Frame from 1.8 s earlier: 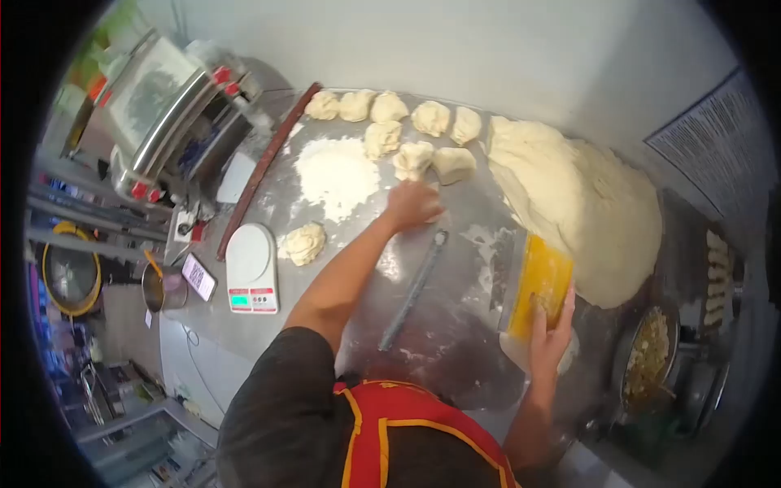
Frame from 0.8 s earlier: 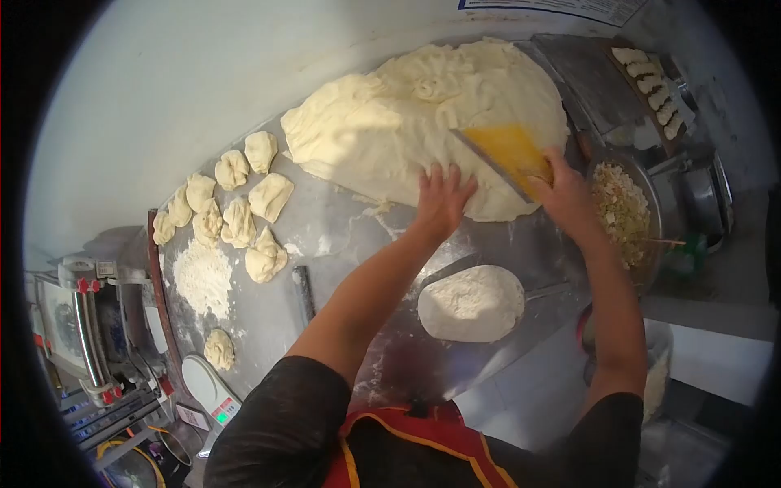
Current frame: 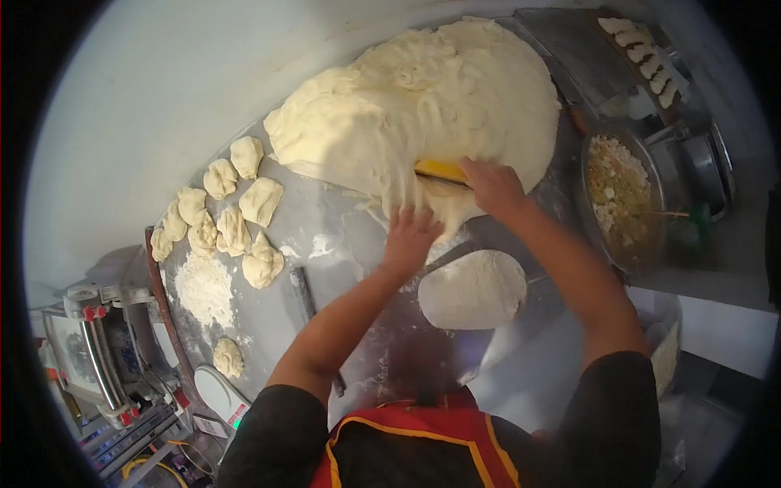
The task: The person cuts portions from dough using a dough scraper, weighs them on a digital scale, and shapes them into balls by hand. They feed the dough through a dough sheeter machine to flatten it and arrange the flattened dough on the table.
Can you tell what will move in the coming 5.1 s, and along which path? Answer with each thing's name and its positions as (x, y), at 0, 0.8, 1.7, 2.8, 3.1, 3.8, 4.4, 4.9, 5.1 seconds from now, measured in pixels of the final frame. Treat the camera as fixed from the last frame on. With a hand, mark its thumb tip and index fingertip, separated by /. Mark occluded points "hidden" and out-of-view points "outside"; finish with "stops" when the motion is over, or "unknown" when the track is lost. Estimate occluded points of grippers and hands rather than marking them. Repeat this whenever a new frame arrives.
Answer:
yellow dough scraper: (442, 172) (501, 192) (358, 213) (294, 394) (260, 439) (256, 435) (293, 444) (285, 451) (261, 454)
wedge-shaped dough portion: hidden (455, 216) (362, 263) (258, 413) (263, 433) (258, 424) (249, 403) (203, 407) (206, 409)
left hand: (425, 240)/(439, 226) (472, 223)/(478, 196) (369, 287)/(353, 254) (273, 403)/(257, 399) (281, 423)/(268, 420) (283, 425)/(276, 425) (261, 401)/(243, 387) (204, 410)/(191, 402) (210, 427)/(204, 420)
right hand: (477, 181)/(465, 160) (538, 210)/(530, 193) (396, 228)/(373, 195) (316, 407)/(295, 380) (287, 446)/(255, 434) (284, 439)/(253, 432) (315, 453)/(289, 439) (305, 460)/(278, 447) (279, 462)/(248, 449)

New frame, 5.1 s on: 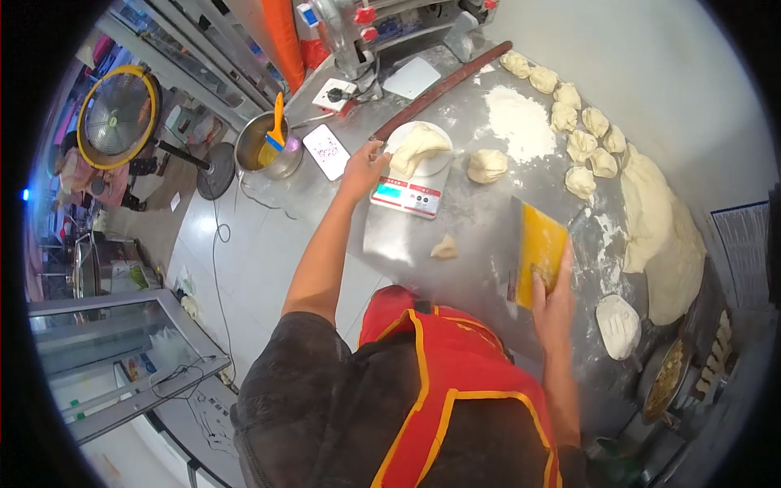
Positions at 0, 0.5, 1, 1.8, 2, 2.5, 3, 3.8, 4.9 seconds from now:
yellow dough scraper: (538, 253) (413, 152) (398, 158) (386, 176) (427, 203) (446, 188) (415, 168) (382, 165) (490, 243)
wedge-shaped dough portion: (419, 148) (398, 154) (419, 138) (406, 146) (408, 148) (408, 148) (403, 149) (408, 145) (414, 152)
left hand: (389, 157)/(379, 145) (394, 171)/(381, 151) (401, 174)/(390, 165) (389, 175)/(382, 174) (362, 181)/(359, 179) (346, 183)/(352, 187) (411, 186)/(389, 178) (394, 181)/(387, 178) (400, 239)/(403, 232)
right hand: (542, 276)/(573, 241) (446, 177)/(428, 130) (435, 182)/(408, 141) (416, 206)/(393, 173) (463, 236)/(437, 192) (480, 211)/(464, 166) (457, 185)/(425, 151) (414, 196)/(387, 161) (507, 258)/(515, 213)

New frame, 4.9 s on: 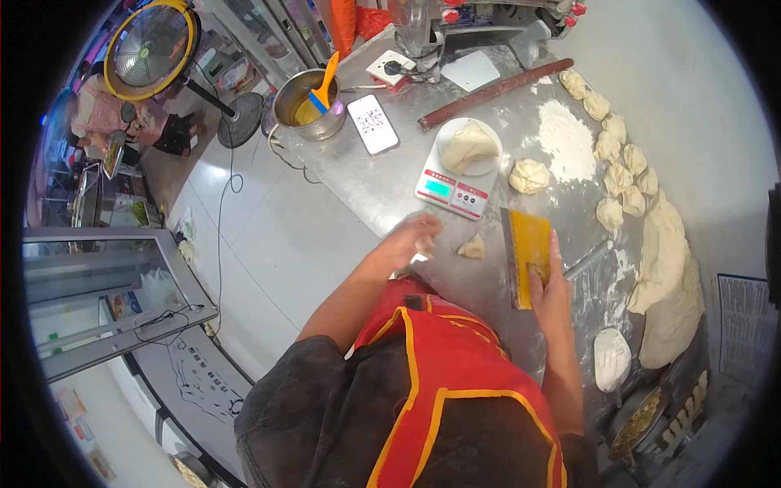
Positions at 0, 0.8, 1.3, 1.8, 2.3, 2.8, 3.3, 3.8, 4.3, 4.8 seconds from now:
yellow dough scraper: (527, 256) (534, 266) (506, 204) (479, 166) (540, 216) (555, 258) (562, 269) (590, 306) (596, 321) (592, 313)
wedge-shaped dough portion: (467, 146) (471, 145) (471, 141) (466, 137) (469, 147) (469, 147) (478, 141) (551, 210) stops
small dough scrap: (471, 246) (471, 246) (471, 246) (471, 246) (471, 246) (471, 246) (471, 246) (471, 246) (474, 252) (501, 262)
left hand: (434, 231)/(438, 224) (445, 141)/(447, 133) (456, 156)/(450, 141) (463, 167)/(459, 158) (434, 199)/(431, 205) (468, 232)/(463, 231) (476, 172)/(470, 140) (544, 222)/(545, 199) (488, 260)/(491, 241) (516, 275)/(511, 264)
right hand: (538, 274)/(558, 233) (542, 285)/(565, 247) (520, 229)/(536, 185) (497, 192)/(491, 147) (550, 235)/(571, 193) (562, 271)/(589, 237) (565, 284)/(594, 252) (590, 323)/(621, 300) (595, 336)/(626, 318) (594, 328)/(623, 309)

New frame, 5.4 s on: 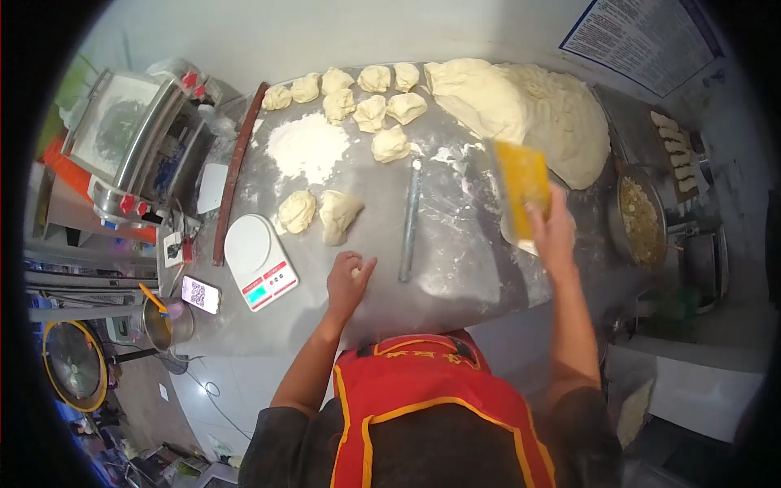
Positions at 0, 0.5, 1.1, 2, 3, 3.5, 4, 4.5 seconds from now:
yellow dough scraper: (521, 188) (517, 130) (500, 133) (419, 192) (269, 265) (289, 254) (285, 251) (273, 255)
lumpy dough portion: hidden (510, 153) (522, 173) (239, 258) (227, 264) (243, 246) (236, 253) (238, 250)
left hand: (371, 262)/(361, 271) (496, 171)/(491, 150) (517, 185)/(517, 169) (238, 264)/(225, 249) (205, 278)/(206, 268) (236, 242)/(226, 226) (194, 253)/(203, 244) (228, 246)/(217, 236)
right hand: (533, 208)/(544, 183) (542, 145)/(534, 128) (520, 153)/(517, 131) (440, 205)/(439, 182) (286, 271)/(279, 247) (307, 262)/(300, 239) (304, 259)/(296, 234) (290, 262)/(282, 240)

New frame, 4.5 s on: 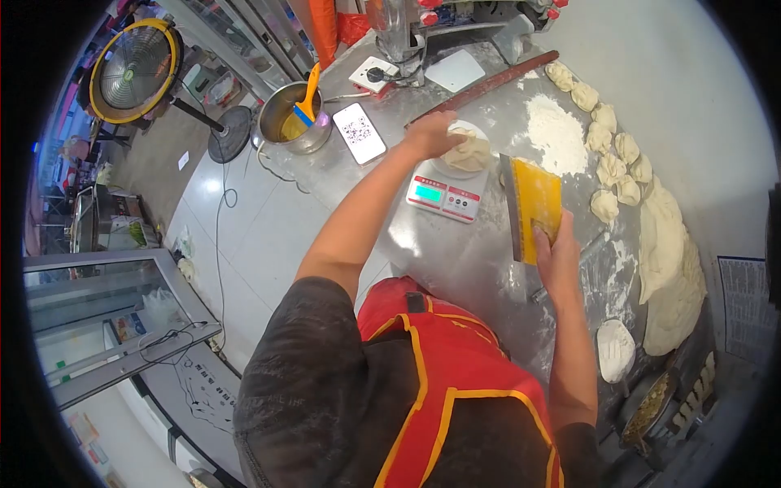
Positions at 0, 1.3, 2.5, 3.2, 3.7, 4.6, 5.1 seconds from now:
yellow dough scraper: (532, 207) (552, 232) (518, 218) (437, 154) (508, 255) (551, 280) (554, 282)
lumpy dough portion: (466, 151) (455, 139) (459, 145) stops
left hand: (462, 139)/(454, 118) (408, 115)/(409, 115) (430, 154)/(422, 134) (436, 161)/(427, 150) (367, 144)/(376, 148) (431, 118)/(431, 126) (456, 134)/(458, 140)
right hand: (543, 230)/(555, 210) (558, 253)/(570, 234) (528, 237)/(549, 206) (453, 191)/(445, 144) (520, 269)/(540, 225) (557, 298)/(588, 264) (559, 298)/(590, 267)

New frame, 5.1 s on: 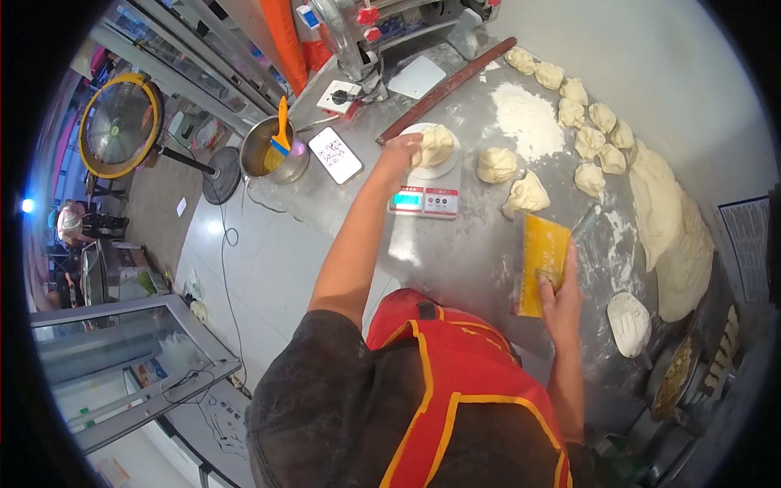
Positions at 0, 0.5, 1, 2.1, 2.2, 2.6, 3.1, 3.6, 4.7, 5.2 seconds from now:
yellow dough scraper: (541, 264) (472, 184) (432, 160) (631, 345) (639, 353) (691, 344) (700, 298) (640, 222) (632, 160) (647, 169)
left hand: (419, 138)/(424, 144) (430, 158)/(421, 151) (417, 164)/(415, 156) (637, 237)/(643, 230) (658, 232)/(670, 224) (674, 251)/(679, 231) (627, 273)/(638, 257) (603, 271)/(609, 250) (602, 271)/(602, 253) (603, 274)/(603, 255)
right hand: (549, 279)/(575, 241) (493, 208)/(497, 162) (463, 192)/(443, 147) (628, 361)/(647, 352) (635, 370)/(651, 363) (686, 359)/(692, 364) (694, 310)/(701, 309) (645, 241)/(647, 236) (633, 181)/(637, 170) (648, 172)/(653, 169)

